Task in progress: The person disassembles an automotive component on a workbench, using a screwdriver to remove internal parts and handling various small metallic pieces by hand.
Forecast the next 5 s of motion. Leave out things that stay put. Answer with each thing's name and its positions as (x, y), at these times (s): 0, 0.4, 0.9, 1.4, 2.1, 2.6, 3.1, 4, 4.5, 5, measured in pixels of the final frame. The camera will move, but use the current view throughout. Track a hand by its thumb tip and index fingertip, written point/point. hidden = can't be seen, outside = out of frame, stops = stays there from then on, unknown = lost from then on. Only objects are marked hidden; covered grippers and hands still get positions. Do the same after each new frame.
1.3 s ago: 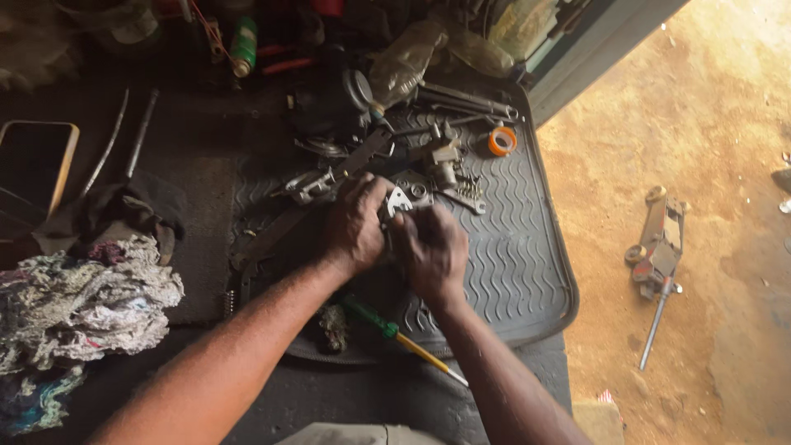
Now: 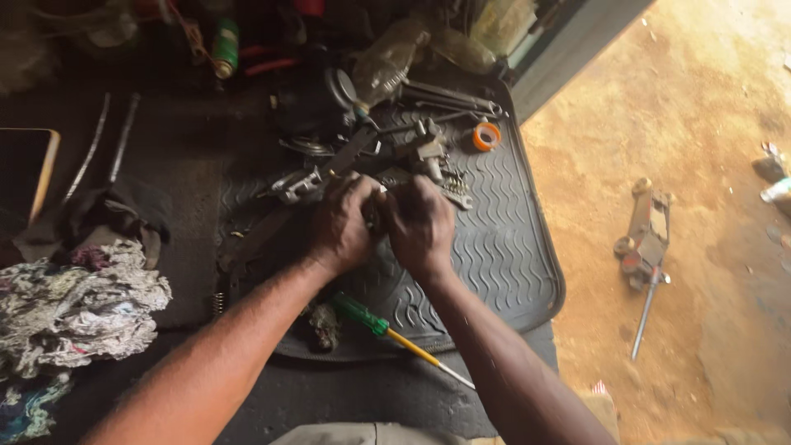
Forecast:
metal carburetor body with oval flange: (377, 205) (380, 199) (391, 214) (373, 227) (351, 243) (353, 245) (359, 248) (364, 250) (359, 249) (358, 245)
green-handled screwdriver with yellow shaft: (391, 334) (391, 334) (391, 334) (391, 334) (391, 334) (396, 339) (506, 273) (460, 316) (441, 316) (410, 339)
small folded piece of brown sandpaper: hidden (435, 164) (428, 237) stops
left hand: (386, 207)/(381, 194) (396, 208)/(378, 189) (363, 211)/(397, 171) (374, 196)/(397, 171) (351, 256)/(346, 220) (344, 259)/(350, 222) (360, 260)/(356, 223) (354, 258)/(361, 226) (339, 261)/(354, 227) (345, 256)/(353, 224)
right hand: (384, 193)/(397, 198) (421, 179)/(424, 178) (443, 258)/(460, 238) (448, 254)/(456, 239) (454, 255)/(462, 258) (405, 354)/(416, 343) (495, 286)/(479, 295) (420, 288)/(423, 282) (395, 288)/(404, 285) (380, 296)/(392, 296)

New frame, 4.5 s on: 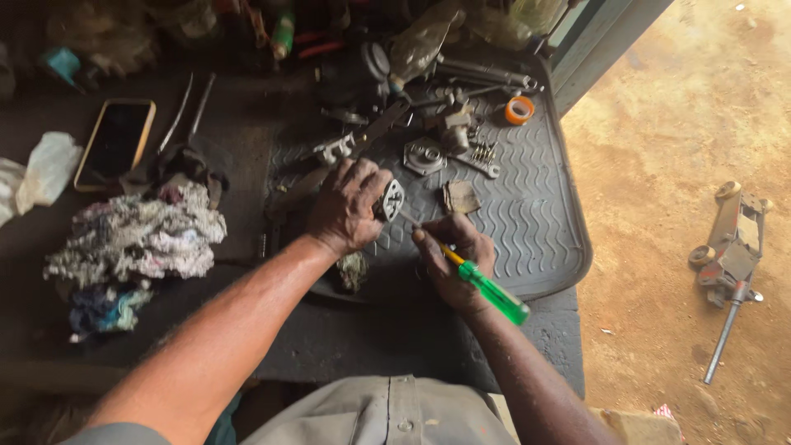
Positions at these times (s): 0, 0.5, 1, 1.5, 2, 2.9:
green-handled screwdriver with yellow shaft: (462, 263) (429, 278) (452, 263) (443, 260) (440, 274) (429, 275)
right hand: (418, 232)/(428, 232) (402, 235)/(412, 234) (412, 225)/(423, 227) (416, 213)/(422, 214) (402, 230)/(411, 229) (398, 231)/(406, 223)

